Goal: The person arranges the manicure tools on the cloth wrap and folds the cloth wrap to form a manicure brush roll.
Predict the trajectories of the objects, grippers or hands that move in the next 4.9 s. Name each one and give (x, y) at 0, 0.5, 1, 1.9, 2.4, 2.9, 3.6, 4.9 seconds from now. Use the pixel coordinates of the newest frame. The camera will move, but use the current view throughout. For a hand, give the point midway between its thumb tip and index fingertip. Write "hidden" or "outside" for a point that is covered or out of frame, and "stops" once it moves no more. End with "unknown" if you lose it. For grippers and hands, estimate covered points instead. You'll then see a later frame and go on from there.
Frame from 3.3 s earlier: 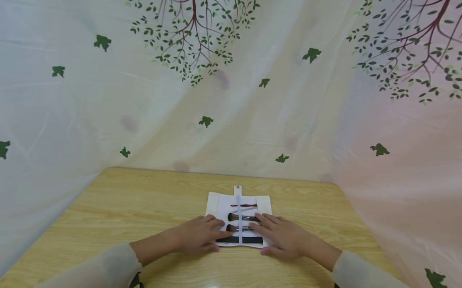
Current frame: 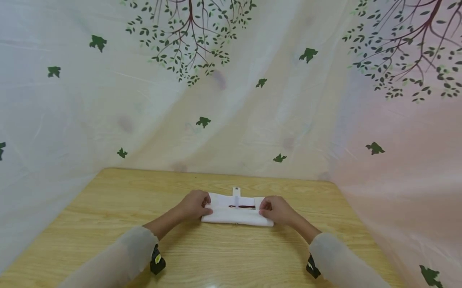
left hand: (211, 208) (216, 212) (219, 219) (217, 201) (216, 198) (215, 198) (227, 197) (232, 200)
right hand: (261, 211) (258, 215) (258, 222) (257, 203) (258, 200) (258, 199) (258, 199) (240, 190)

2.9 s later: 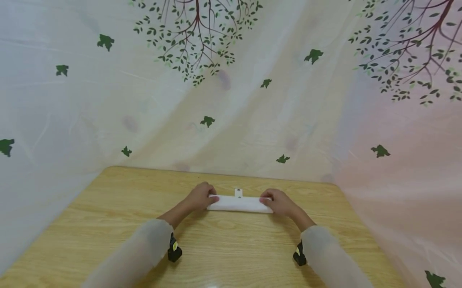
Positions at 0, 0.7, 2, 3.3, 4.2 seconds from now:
left hand: (218, 198) (230, 197) (235, 200) stops
right hand: (261, 200) (261, 199) (243, 190) (241, 188) (241, 195)

